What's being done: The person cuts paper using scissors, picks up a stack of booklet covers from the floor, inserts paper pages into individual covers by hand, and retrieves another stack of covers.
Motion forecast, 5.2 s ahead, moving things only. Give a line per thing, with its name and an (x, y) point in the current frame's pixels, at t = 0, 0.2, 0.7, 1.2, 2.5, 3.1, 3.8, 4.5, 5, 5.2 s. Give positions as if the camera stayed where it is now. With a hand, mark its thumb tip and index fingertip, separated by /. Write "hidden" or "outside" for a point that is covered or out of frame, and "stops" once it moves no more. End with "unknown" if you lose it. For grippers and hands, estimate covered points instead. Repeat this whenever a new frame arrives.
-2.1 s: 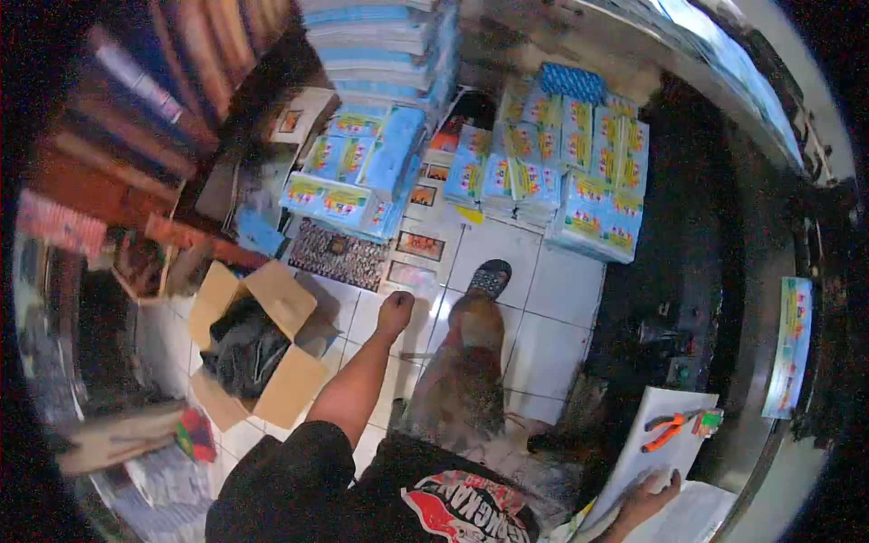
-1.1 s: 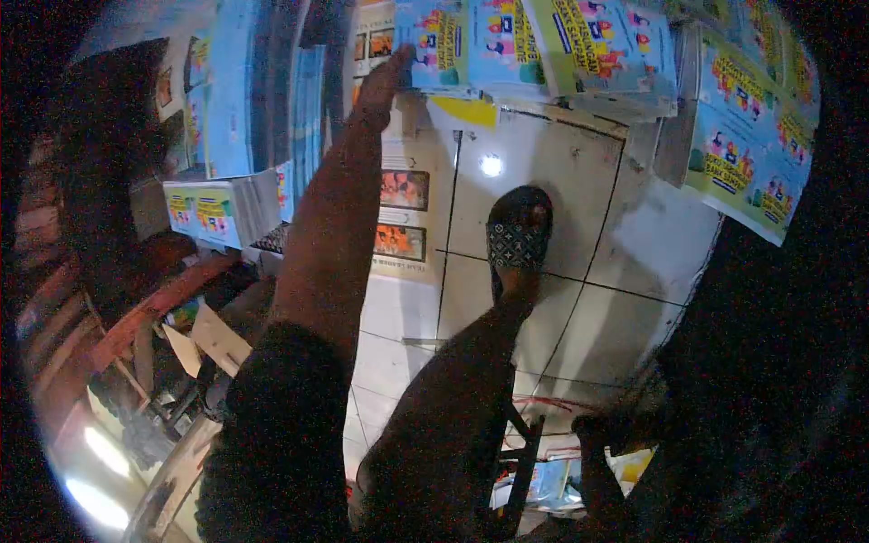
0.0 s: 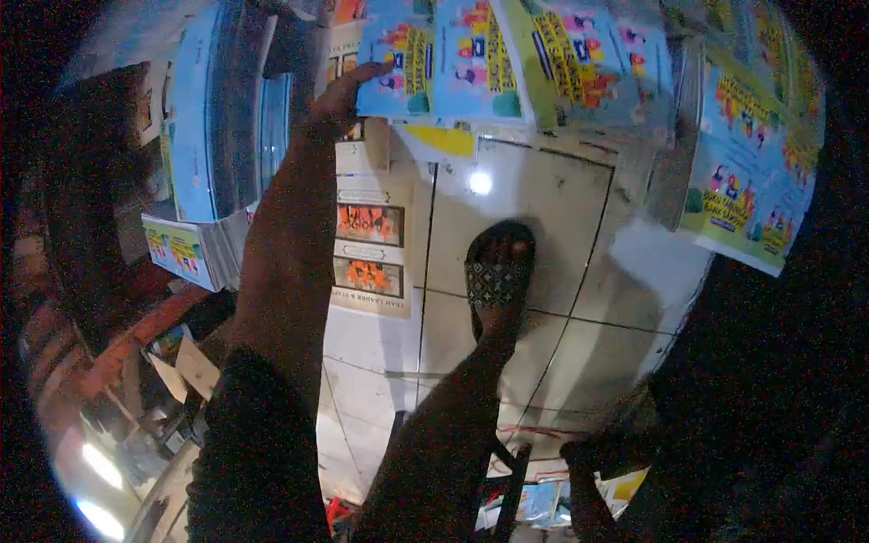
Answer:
stack of blue booklets: (396, 61) (385, 55) (270, 505) hidden outside outside outside outside outside outside
left hand: (389, 68)/(398, 69) (376, 64)/(386, 71) (299, 497)/(255, 437) unknown
right hand: (668, 334)/(691, 318) (671, 435)/(695, 425) outside unknown

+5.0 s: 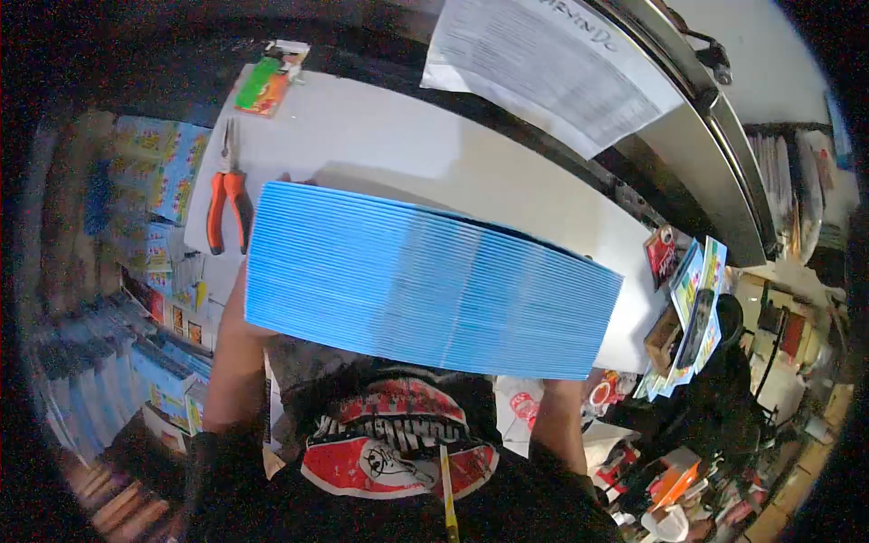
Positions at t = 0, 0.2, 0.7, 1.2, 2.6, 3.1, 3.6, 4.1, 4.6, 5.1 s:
stack of blue booklets: (432, 281) (428, 284) (423, 294) (422, 298) (440, 259) (447, 241) (440, 245) (420, 248) stops
blue and yellow booklet: hidden hidden hidden hidden hidden (449, 214) (438, 196) (430, 221) outside outside
left hand: (283, 205)/(294, 178) (262, 195)/(289, 178) (266, 194)/(283, 166) (273, 198)/(281, 161) (334, 293)/(303, 199) (335, 228)/(310, 212) (313, 186)/(259, 167) (182, 156)/(183, 166) (186, 158)/(190, 178) (194, 160)/(200, 180)
right hand: (555, 335)/(555, 305) (507, 344)/(523, 318) (518, 347)/(533, 319) (522, 353)/(535, 323) (547, 326)/(549, 308) (565, 309)/(586, 279) (580, 320)/(656, 278) (438, 370)/(456, 319) unknown

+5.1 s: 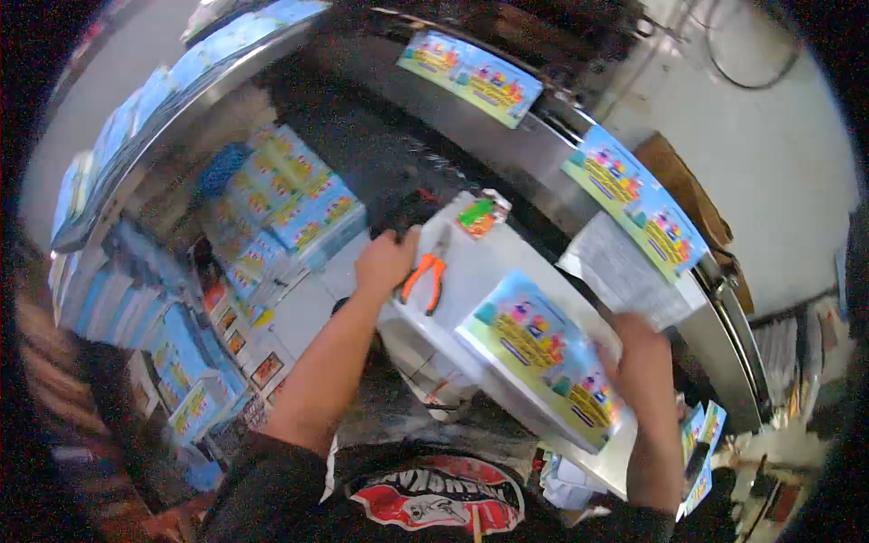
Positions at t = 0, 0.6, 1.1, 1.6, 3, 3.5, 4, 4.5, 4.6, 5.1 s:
blue and yellow booklet: (546, 356) (544, 353) (666, 223) (642, 206) (642, 206) hidden hidden hidden hidden hidden
blue and yellow booklet: hidden hidden hidden hidden (540, 356) (528, 343) (696, 133) (450, 74) stops
right hand: (600, 348)/(607, 316) (562, 417)/(581, 372) (742, 259)/(741, 230) (610, 350)/(620, 326) (589, 367)/(601, 340) (567, 408)/(571, 381) (725, 209)/(722, 180) (566, 401)/(585, 361) (550, 419)/(578, 373) (620, 390)/(616, 373)

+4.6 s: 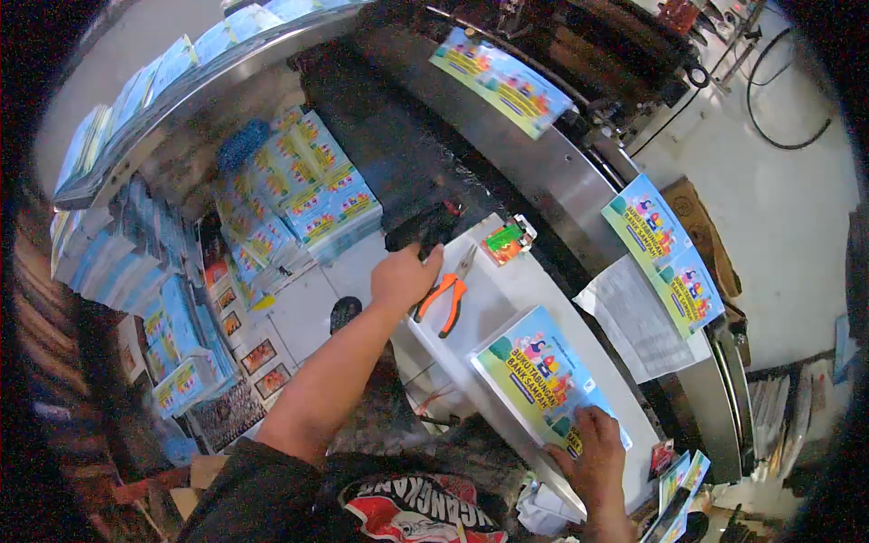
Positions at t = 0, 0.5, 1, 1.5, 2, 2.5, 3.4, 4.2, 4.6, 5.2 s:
blue and yellow booklet: (551, 388) (548, 396) (678, 228) (528, 104) (528, 104) (528, 104) hidden hidden hidden hidden
blue and yellow booklet: hidden hidden (554, 395) (549, 387) (548, 401) (675, 253) (525, 103) (525, 103) (525, 103) hidden
blue and yellow booklet: hidden hidden hidden hidden hidden (551, 393) (635, 334) (531, 91) stops
blue and yellow booklet: hidden hidden hidden hidden hidden hidden (550, 392) (550, 392) (548, 389) (750, 203)
right hand: (549, 455)/(583, 415) (623, 437)/(621, 420) (700, 292)/(702, 268) (538, 457)/(565, 422) (617, 431)/(620, 413) (677, 313)/(675, 288) (707, 365)/(708, 348) (541, 459)/(576, 410) (518, 458)/(568, 412) (752, 283)/(758, 246)

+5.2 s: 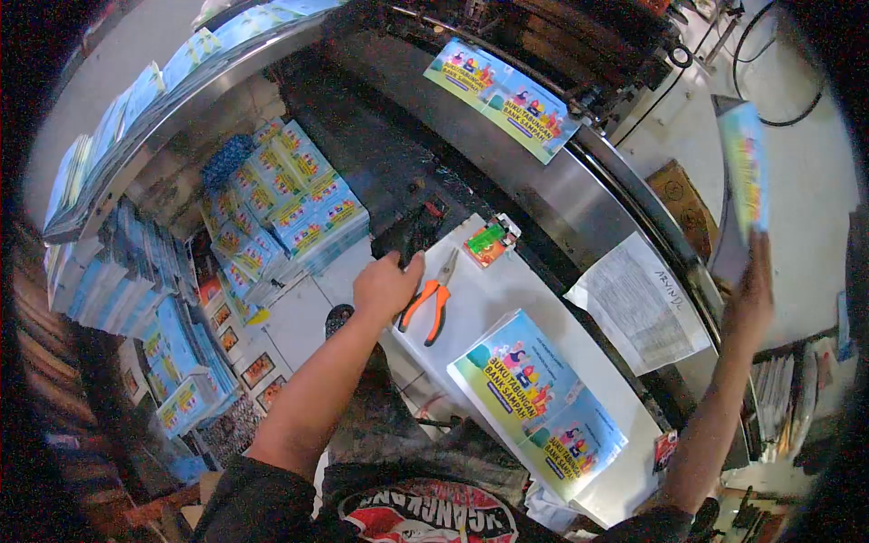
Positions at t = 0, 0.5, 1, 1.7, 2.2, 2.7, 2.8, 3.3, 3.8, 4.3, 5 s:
blue and yellow booklet: (743, 187) (501, 97) (501, 97) (501, 97) (501, 97) hidden hidden hidden hidden hidden hidden
blue and yellow booklet: (540, 400) (540, 400) (521, 405) (497, 96) (497, 96) (497, 96) (497, 96) (497, 96) hidden hidden hidden
blue and yellow booklet: hidden hidden hidden (537, 401) (533, 397) (733, 181) (676, 209) (498, 99) stops
blue and yellow booklet: hidden hidden hidden hidden hidden (541, 398) (541, 398) (538, 393) (556, 399) (649, 224) (605, 186)
right hand: (749, 272)/(754, 232) (523, 460)/(561, 408) (560, 453)/(564, 425) (602, 368)/(612, 344) (527, 458)/(549, 423) (744, 248)/(749, 214) (699, 254)/(693, 226) (525, 457)/(562, 418) (630, 416)/(638, 400) (667, 265)/(659, 237) (543, 454)/(570, 415)

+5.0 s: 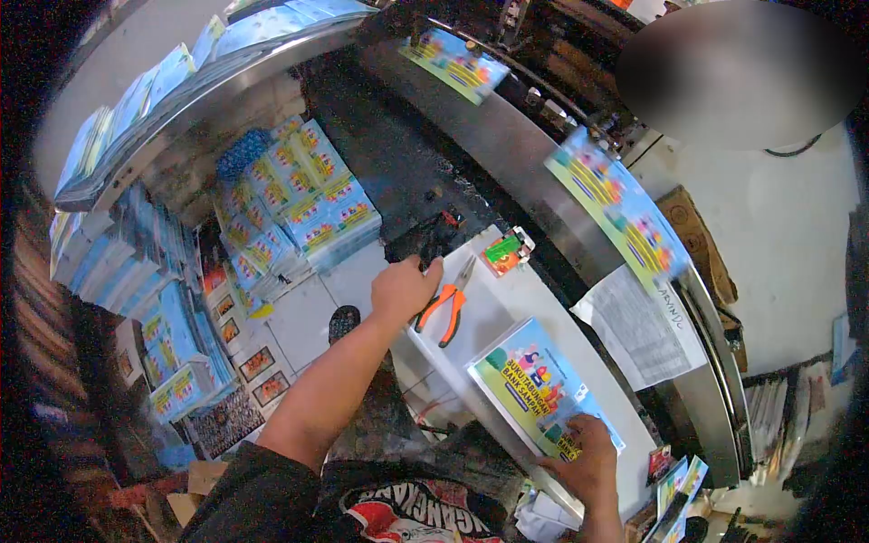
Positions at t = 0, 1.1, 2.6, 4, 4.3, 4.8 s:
blue and yellow booklet: (547, 398) (652, 251) (652, 251) hidden hidden hidden
right hand: (546, 459)/(573, 422) (544, 461)/(577, 418) (547, 458)/(573, 423) (559, 444)/(579, 415) (544, 458)/(569, 422) (526, 459)/(551, 429)

